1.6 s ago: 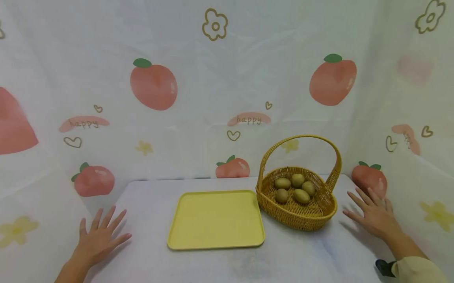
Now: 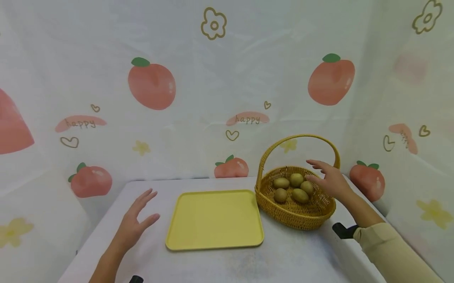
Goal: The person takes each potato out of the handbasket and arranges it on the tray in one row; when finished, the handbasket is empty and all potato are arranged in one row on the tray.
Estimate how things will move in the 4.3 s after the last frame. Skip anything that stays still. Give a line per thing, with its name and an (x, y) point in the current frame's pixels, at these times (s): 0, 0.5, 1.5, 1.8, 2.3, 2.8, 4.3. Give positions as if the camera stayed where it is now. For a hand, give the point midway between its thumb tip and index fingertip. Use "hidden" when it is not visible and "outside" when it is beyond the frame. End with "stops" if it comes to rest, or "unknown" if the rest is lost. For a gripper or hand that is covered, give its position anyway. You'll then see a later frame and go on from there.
yellow-brown potato: (297, 180) (297, 180) (294, 181) (294, 179) (294, 173) (284, 182) (187, 224)
left hand: (154, 205) (164, 215) (170, 233) stops
right hand: (306, 169) (296, 163) (292, 179) (292, 177) (290, 171) (280, 182) (182, 223)

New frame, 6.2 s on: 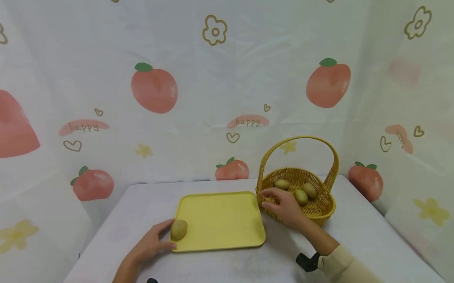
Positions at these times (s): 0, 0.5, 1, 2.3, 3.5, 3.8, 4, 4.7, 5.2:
small brown potato: (281, 197) (281, 197) (281, 197) (282, 196) (259, 193) (238, 202) (224, 211) (195, 226) (194, 228)
right hand: (261, 200) (275, 171) (273, 187) (277, 198) (253, 191) (232, 201) (218, 210) (190, 225) (193, 227)

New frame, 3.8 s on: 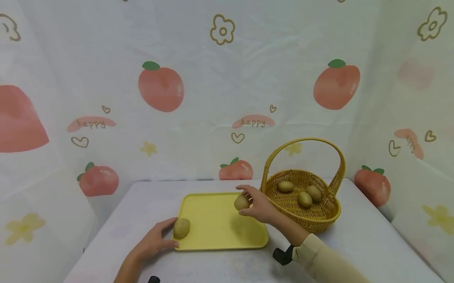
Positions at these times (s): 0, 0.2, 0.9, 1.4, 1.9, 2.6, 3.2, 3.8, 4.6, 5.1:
small brown potato: (242, 203) (228, 211) (198, 226) stops
yellow-brown potato: (304, 199) (304, 199) (304, 199) (304, 199) (304, 199) (304, 199) (304, 199) (304, 200) (288, 186) (269, 191)
right hand: (235, 202) (222, 210) (193, 224) (196, 226) (222, 215) (268, 184) (290, 190) (293, 201) (284, 186) (263, 192)

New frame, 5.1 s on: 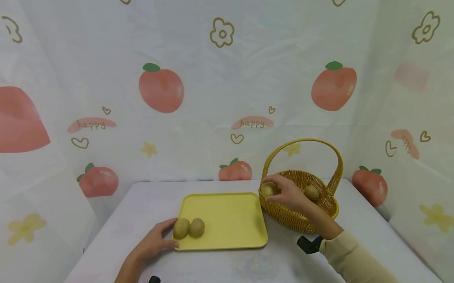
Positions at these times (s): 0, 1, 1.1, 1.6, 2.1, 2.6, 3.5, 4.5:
yellow-brown potato: (269, 190) (219, 219) (216, 221) (211, 226) stops
right hand: (262, 192) (212, 223) (209, 223) (204, 227) (214, 220) (245, 194) (277, 181) (282, 192)

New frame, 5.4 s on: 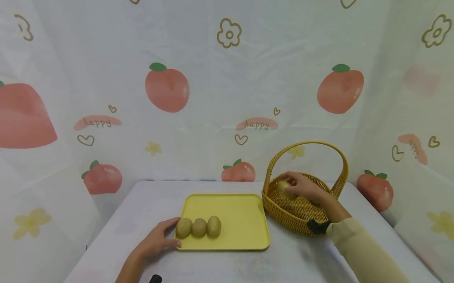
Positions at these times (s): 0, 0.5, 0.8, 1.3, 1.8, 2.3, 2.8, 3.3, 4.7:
yellow-brown potato: (284, 188) (269, 200) (254, 210) (235, 223) (227, 225) stops
yellow-brown potato: (315, 196) (315, 196) (315, 196) (315, 196) (315, 196) (315, 196) (315, 196) (315, 196) (306, 199)
right hand: (281, 187) (264, 200) (250, 212) (229, 225) (222, 226) (235, 212) (268, 183) (291, 175) (300, 199)

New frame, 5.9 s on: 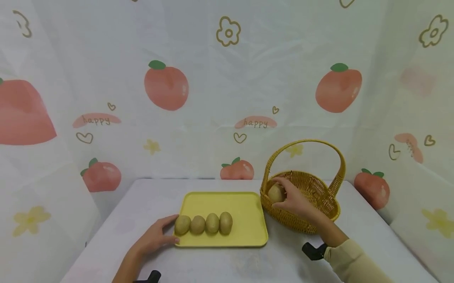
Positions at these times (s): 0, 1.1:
yellow-brown potato: (276, 193) (240, 221)
right hand: (271, 194) (235, 220)

